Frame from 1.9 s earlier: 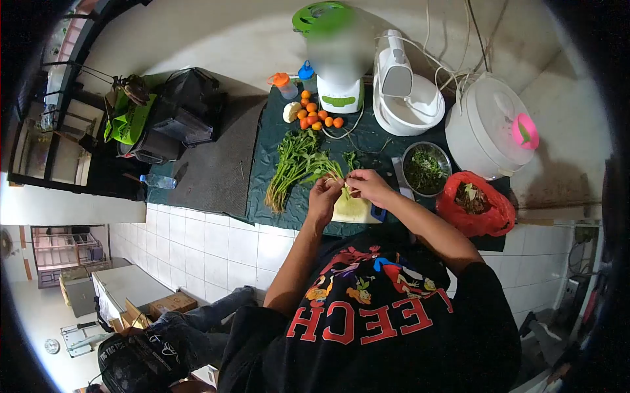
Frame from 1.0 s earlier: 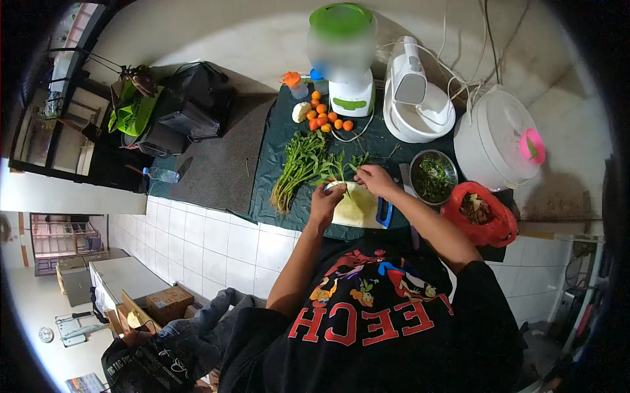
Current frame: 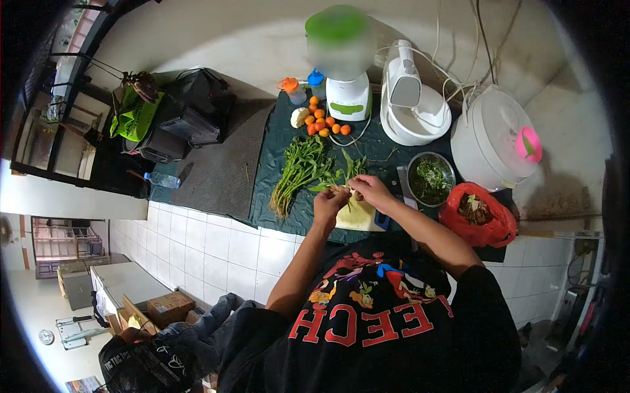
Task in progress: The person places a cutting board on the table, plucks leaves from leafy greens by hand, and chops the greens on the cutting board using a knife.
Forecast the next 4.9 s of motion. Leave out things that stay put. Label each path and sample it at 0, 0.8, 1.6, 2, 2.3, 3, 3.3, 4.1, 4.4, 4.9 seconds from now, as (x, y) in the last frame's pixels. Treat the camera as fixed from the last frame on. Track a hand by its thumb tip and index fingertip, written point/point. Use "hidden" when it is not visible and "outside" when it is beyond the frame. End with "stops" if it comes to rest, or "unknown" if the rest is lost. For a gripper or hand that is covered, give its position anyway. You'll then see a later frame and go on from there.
long leafy green stalk: (341, 184) (345, 185) (341, 185) (341, 190) (342, 190) (348, 195) (335, 189) (347, 192) (344, 195) (343, 197)
left hand: (345, 187)/(346, 187) (348, 190)/(350, 191) (344, 188)/(346, 191) (346, 195)/(347, 193) (347, 196)/(349, 195) (354, 200)/(352, 203) (341, 193)/(342, 196) (352, 196)/(352, 202) (348, 197)/(349, 200) (351, 199)/(352, 205)
right hand: (349, 181)/(348, 185) (355, 186)/(357, 187) (360, 177)/(351, 163) (356, 191)/(350, 179) (359, 191)/(357, 188) (368, 184)/(370, 183) (363, 168)/(362, 160) (361, 191)/(362, 189) (363, 170)/(357, 166) (360, 193)/(362, 188)

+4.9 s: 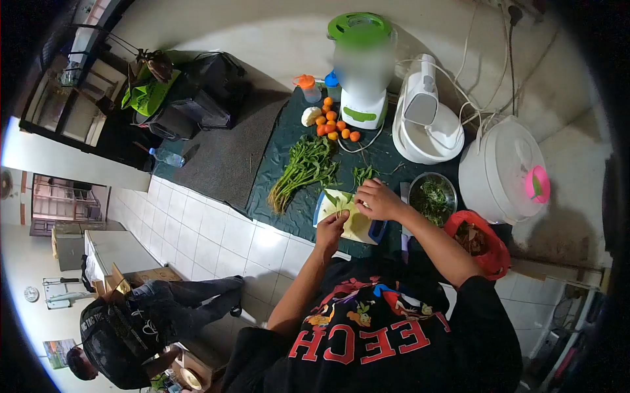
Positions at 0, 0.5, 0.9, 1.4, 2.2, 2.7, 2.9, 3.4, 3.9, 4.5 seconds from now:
long leafy green stalk: (340, 205) (339, 201) (347, 209) (345, 199) (345, 196) (353, 193) (350, 190) (348, 191) (346, 188) (353, 192)
left hand: (347, 209)/(348, 214) (346, 204)/(345, 207) (333, 205)/(339, 205) (334, 199)/(338, 198) (347, 203)/(337, 192) (359, 200)/(361, 198) (357, 201)/(356, 200) (354, 201)/(357, 202) (351, 195)/(350, 192) (356, 198)/(357, 195)
right hand: (358, 204)/(360, 200) (358, 185)/(356, 179) (362, 201)/(362, 200) (370, 196)/(376, 190) (371, 198)/(375, 197) (365, 202)/(367, 193) (360, 200)/(362, 195) (366, 195)/(367, 192) (363, 182)/(368, 187) (362, 192)/(361, 196)

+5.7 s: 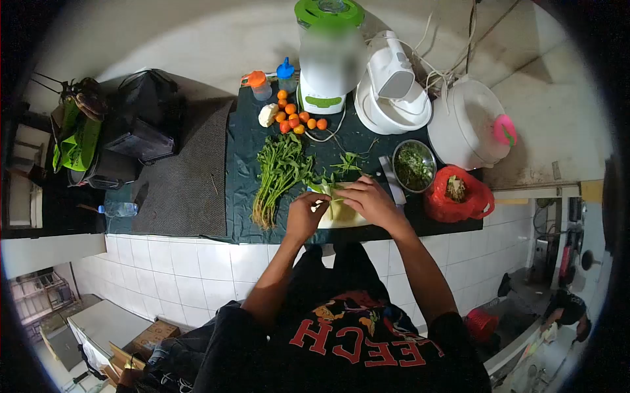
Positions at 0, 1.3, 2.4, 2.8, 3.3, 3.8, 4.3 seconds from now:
long leafy green stalk: (330, 194) (333, 196) (322, 196) (326, 197) (334, 197) (334, 204) (349, 175)
left hand: (327, 201)/(328, 194) (325, 185)/(325, 185) (329, 206)/(329, 191) (331, 203)/(329, 190) (340, 202)/(336, 189) (341, 217)/(338, 207) (343, 183)/(335, 176)
right hand: (348, 199)/(341, 190) (362, 170)/(363, 166) (335, 212)/(338, 209) (360, 180)/(362, 181) (350, 205)/(346, 202) (350, 218)/(352, 217) (364, 180)/(364, 168)

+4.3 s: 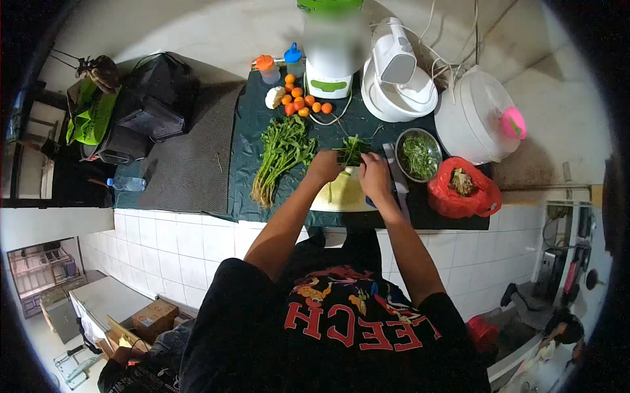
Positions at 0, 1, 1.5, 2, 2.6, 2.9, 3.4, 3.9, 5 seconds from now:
long leafy green stalk: (348, 157) (314, 173) (333, 158) (342, 149) (334, 152) (337, 156) (335, 176) (343, 154) hidden
left hand: (343, 166)/(335, 158) (322, 189)/(321, 184) (332, 168)/(332, 161) (338, 159)/(339, 157) (328, 160)/(329, 155) (330, 161)/(333, 157) (336, 178)/(335, 177) (334, 156)/(333, 150) (325, 166)/(325, 162)
right hand: (364, 162)/(364, 151) (351, 182)/(352, 177) (342, 166)/(343, 153) (345, 158)/(347, 153) (346, 144)/(340, 133) (344, 154)/(341, 149) (357, 156)/(359, 156) (356, 159)/(360, 159) (401, 205)/(410, 197)

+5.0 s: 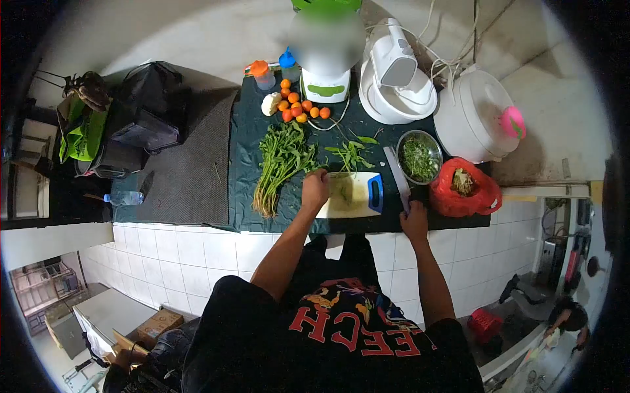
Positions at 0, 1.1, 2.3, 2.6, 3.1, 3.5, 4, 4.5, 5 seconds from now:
kitchen knife with purple handle: (401, 182) (373, 202) (356, 188) (361, 197) (353, 186) (353, 185) (350, 186) (359, 174) (378, 178)
thin green stem sprig: hidden hidden hidden hidden (273, 164) (285, 148) (288, 168) (308, 203) (324, 197)
left hand: (327, 174)/(326, 169) (330, 193)/(331, 189) (317, 159)/(321, 154) (280, 179)/(278, 171) (276, 171)/(272, 163) (287, 164)/(291, 159) (289, 171)/(290, 163) (311, 194)/(311, 186) (327, 194)/(327, 188)
right hand: (404, 208)/(412, 199) (373, 218)/(382, 219) (372, 218)/(380, 221) (375, 220)/(384, 219) (365, 203)/(373, 201) (366, 201)/(373, 198) (369, 196)/(376, 191) (381, 192)/(389, 188) (388, 202)/(395, 198)

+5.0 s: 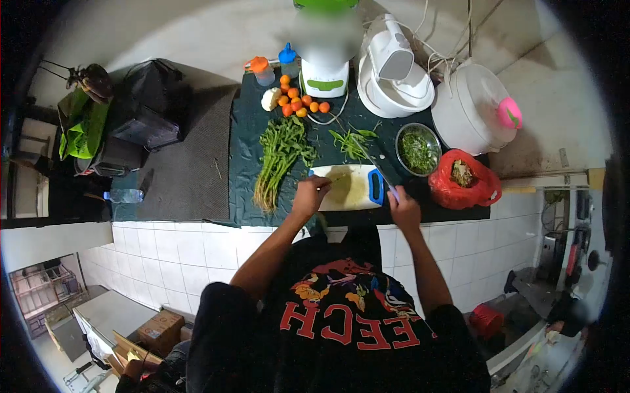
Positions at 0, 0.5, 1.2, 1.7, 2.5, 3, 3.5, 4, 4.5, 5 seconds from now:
kitchen knife with purple handle: (378, 169) (353, 187) (334, 182) (333, 189) (333, 189) (333, 189) (329, 182) (359, 181) (343, 189) (332, 170)
thin green stem sprig: (325, 189) (324, 191) (310, 185) (317, 179) (334, 153) (326, 162) (322, 159) (337, 182) (335, 184) (316, 188)
left hand: (328, 185)/(328, 179) (336, 189)/(341, 182) (312, 175)/(311, 171) (313, 180)/(315, 174) (329, 154)/(333, 148) (320, 167)/(324, 158) (313, 167)/(316, 166) (332, 185)/(330, 180) (336, 185)/(336, 181) (320, 186)/(318, 181)
right hand: (389, 192)/(396, 189) (366, 221)/(368, 204) (348, 212)/(350, 197) (344, 161)/(345, 159) (401, 148)/(402, 141) (335, 139)/(332, 143) (340, 199)/(346, 189) (367, 207)/(371, 201) (355, 214)/(357, 203) (345, 194)/(348, 185)

